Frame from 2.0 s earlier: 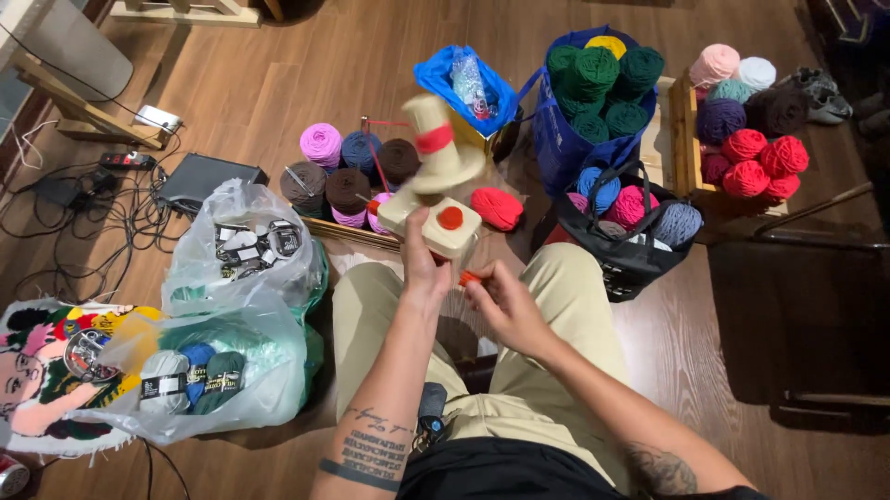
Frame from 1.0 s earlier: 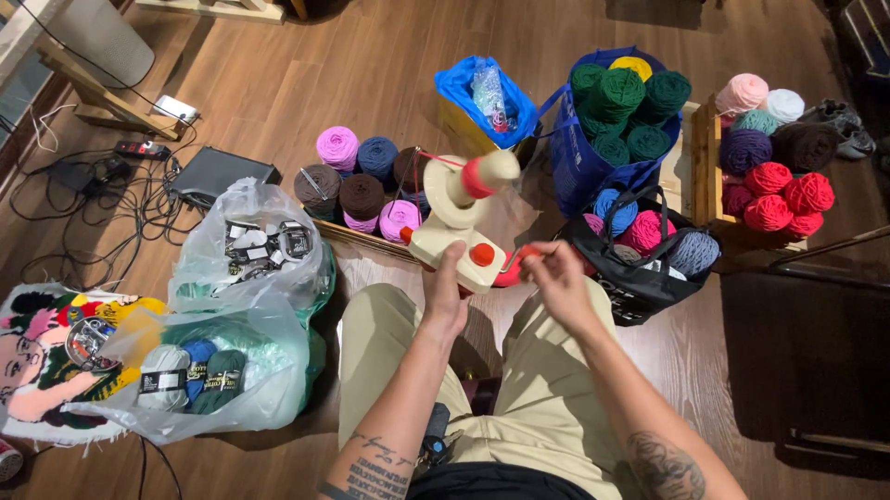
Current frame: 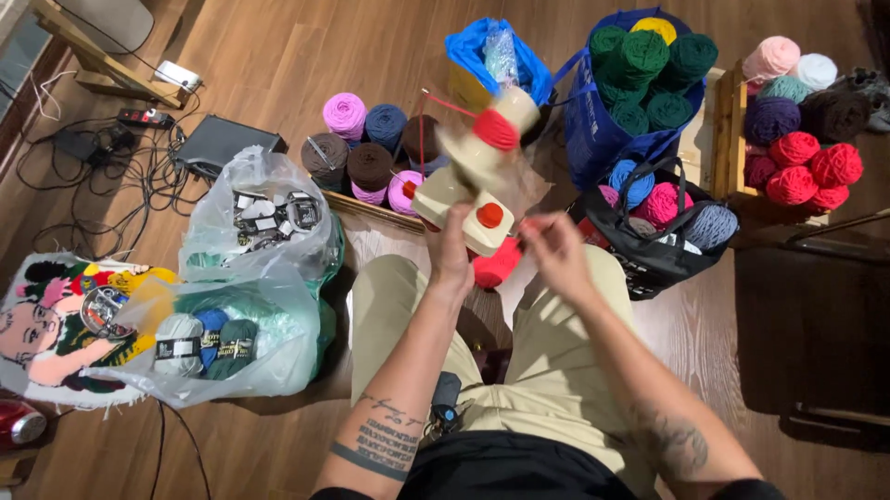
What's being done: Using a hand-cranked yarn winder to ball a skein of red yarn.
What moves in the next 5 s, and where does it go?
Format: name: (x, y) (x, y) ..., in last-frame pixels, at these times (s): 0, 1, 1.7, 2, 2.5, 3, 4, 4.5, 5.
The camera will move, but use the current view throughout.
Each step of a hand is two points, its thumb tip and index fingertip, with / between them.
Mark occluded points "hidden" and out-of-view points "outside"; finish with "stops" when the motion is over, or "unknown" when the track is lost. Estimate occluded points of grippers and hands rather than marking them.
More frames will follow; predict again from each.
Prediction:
cream hand-cranked yarn winder: (469, 187) (446, 192) (453, 195) (458, 196) (442, 187) (461, 191) (457, 181) (456, 164) (460, 200)
left hand: (469, 203)/(446, 194) (444, 204)/(435, 204) (447, 208)/(430, 208) (465, 208)/(441, 201) (442, 194)/(424, 196) (459, 203)/(440, 200) (449, 193)/(439, 188) (445, 178)/(441, 181) (459, 217)/(454, 212)
right hand: (522, 231)/(528, 227) (489, 270)/(495, 251) (503, 246)/(508, 233) (513, 231)/(518, 226) (479, 269)/(484, 253) (535, 221)/(537, 210) (505, 240)/(511, 231) (476, 266)/(483, 248) (533, 227)/(541, 215)

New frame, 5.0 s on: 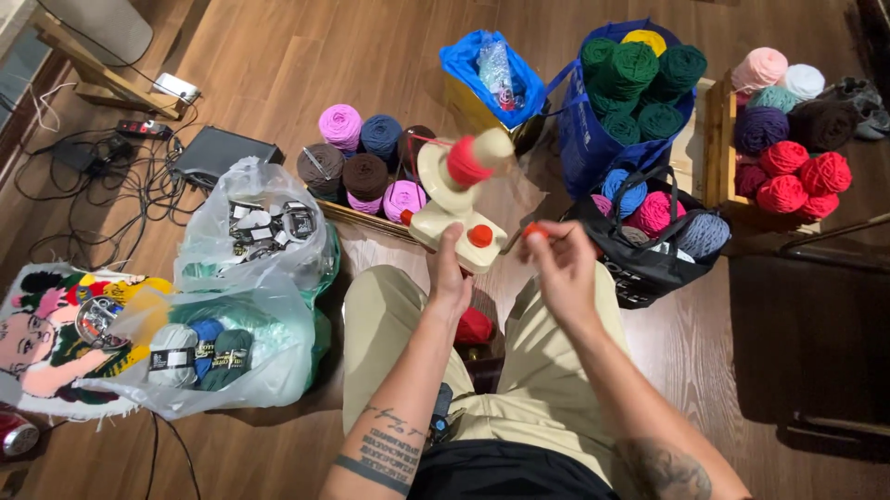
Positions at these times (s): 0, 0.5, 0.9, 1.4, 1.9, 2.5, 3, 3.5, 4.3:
cream hand-cranked yarn winder: (458, 208) (452, 194) (463, 194) (452, 203) (456, 205) (448, 199) (464, 203) (450, 197) (440, 202)
left hand: (458, 225)/(452, 220) (446, 211)/(447, 205) (452, 210)/(450, 205) (445, 217)/(444, 214) (447, 219)/(447, 215) (446, 212)/(444, 209) (456, 216)/(445, 214) (450, 213)/(436, 206) (437, 211)/(431, 211)
right hand: (531, 235)/(539, 223) (518, 228)/(524, 217) (504, 254)/(513, 240) (525, 215)/(532, 203) (526, 224)/(536, 210) (524, 213)/(530, 200) (528, 220)/(535, 213) (514, 223)/(521, 218) (466, 281)/(476, 275)

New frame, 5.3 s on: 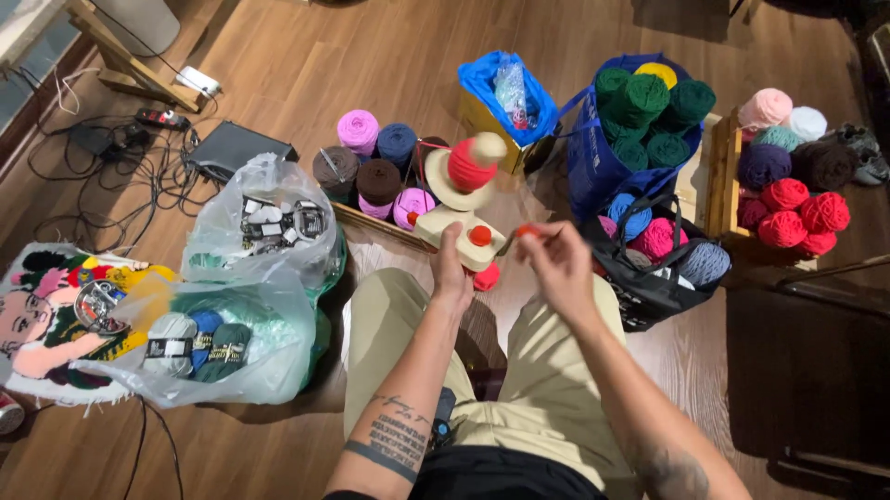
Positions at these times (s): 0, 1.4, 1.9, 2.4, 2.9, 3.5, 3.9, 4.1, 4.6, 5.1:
cream hand-cranked yarn winder: (459, 211) (473, 215) (478, 214) (473, 204) (478, 214) (477, 197) (483, 206) (478, 202) (465, 203) (478, 195)
left hand: (457, 222)/(455, 224) (462, 223)/(445, 221) (476, 225)/(462, 217) (463, 217)/(456, 211) (463, 230)/(463, 221) (469, 215)/(463, 203) (477, 223)/(461, 214) (470, 218)/(450, 212) (458, 215)/(458, 214) (469, 209)/(456, 209)
right hand: (520, 235)/(528, 229) (516, 270)/(524, 260) (541, 252)/(545, 248) (487, 298)/(494, 288) (554, 242)/(559, 234) (490, 296)/(497, 284) (556, 230)/(561, 221) (510, 278)/(519, 268) (539, 233)/(546, 227) (534, 235)/(537, 233)

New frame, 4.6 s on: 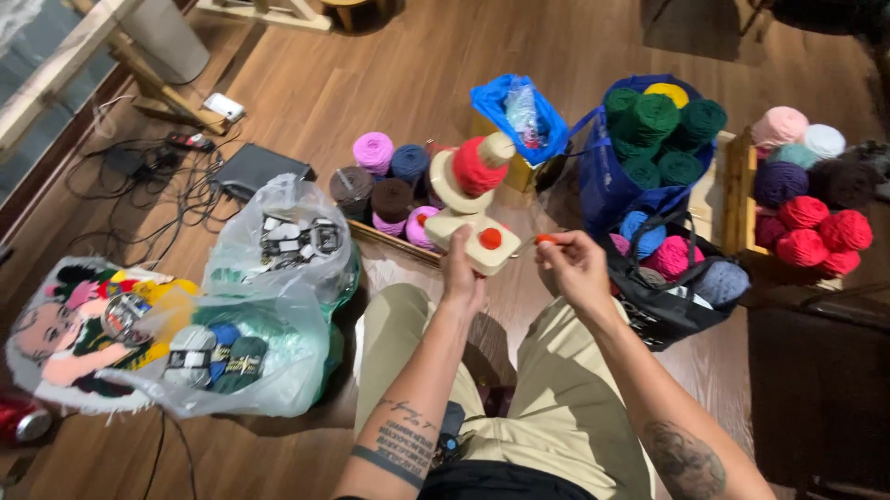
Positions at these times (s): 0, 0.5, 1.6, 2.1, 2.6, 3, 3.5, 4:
cream hand-cranked yarn winder: (471, 214) (483, 206) (463, 203) (471, 212) (464, 190) (462, 205) (475, 199) (476, 197)
left hand: (465, 226)/(466, 224) (476, 220)/(463, 220) (461, 216)/(449, 211) (467, 225)/(456, 218) (463, 199)/(448, 197) (459, 210)/(447, 209) (468, 209)/(454, 207) (468, 213)/(461, 206)
right hand: (544, 244)/(551, 237) (537, 245)/(540, 243) (485, 285)/(494, 273) (522, 256)/(527, 252) (486, 269)/(494, 263) (483, 281)/(491, 271) (512, 244)/(521, 236) (550, 225)/(558, 219)

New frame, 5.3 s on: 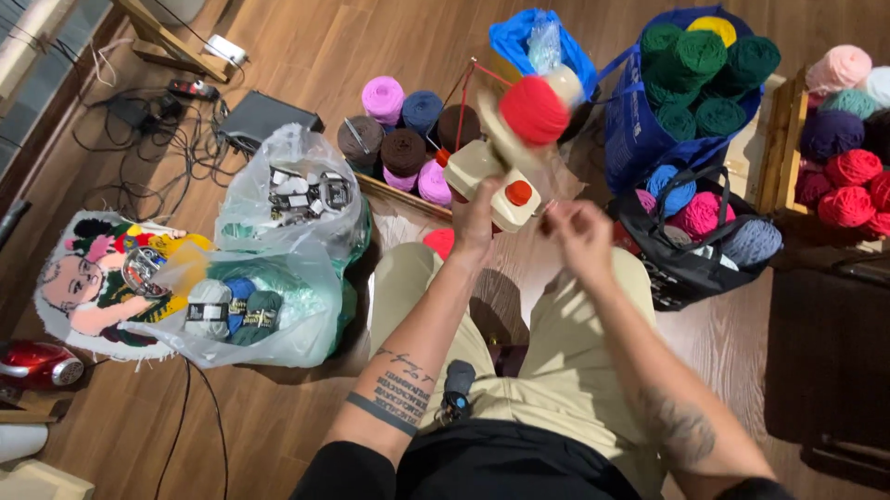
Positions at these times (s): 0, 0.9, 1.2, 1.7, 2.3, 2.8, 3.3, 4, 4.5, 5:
cream hand-cranked yarn winder: (501, 164) (505, 142) (509, 139) (492, 158) (499, 155) (515, 153) (487, 142) (489, 145) (478, 142) (499, 149)
left hand: (503, 175)/(479, 162) (503, 158)/(489, 149) (499, 155)/(489, 153) (488, 177)/(474, 175) (490, 168)/(480, 165) (509, 165)/(494, 157) (483, 157)/(469, 152) (485, 161)/(470, 154) (476, 151)/(461, 148) (490, 164)/(479, 156)
right hand: (551, 212)/(557, 213) (579, 178)/(585, 173) (540, 200)/(550, 196) (558, 196)/(563, 192) (531, 225)/(539, 222) (598, 187)/(604, 180) (513, 235)/(519, 224) (500, 243)/(507, 233) (496, 231)/(507, 227) (579, 178)/(584, 171)

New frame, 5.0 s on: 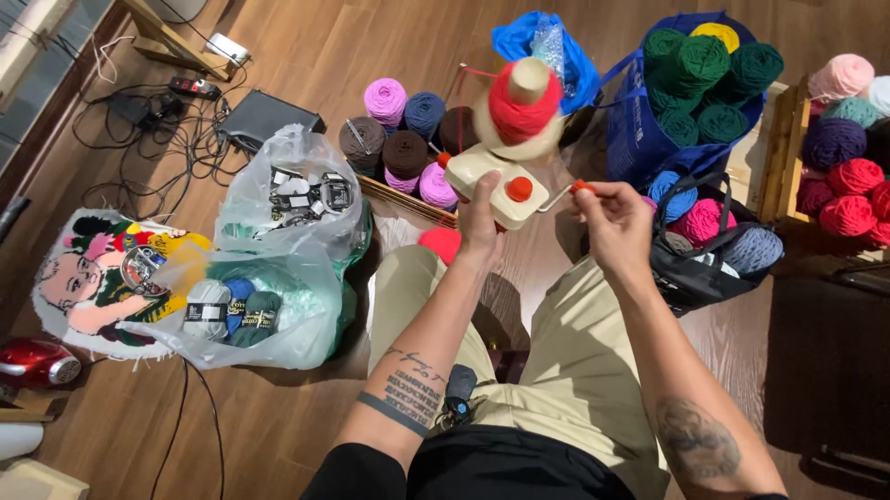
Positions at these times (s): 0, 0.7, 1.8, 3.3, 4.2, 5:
cream hand-cranked yarn winder: (503, 162) (500, 173) (493, 169) (504, 162) (490, 162) (520, 150)
left hand: (495, 177)/(483, 169) (494, 187)/(482, 186) (483, 183)/(477, 182) (497, 174)/(479, 170) (484, 176)/(474, 175) (513, 157)/(493, 149)
right hand: (582, 191)/(587, 185) (577, 191)/(584, 184) (508, 266)/(519, 253) (535, 220)/(545, 216) (507, 242)/(516, 235) (516, 249)/(526, 241)

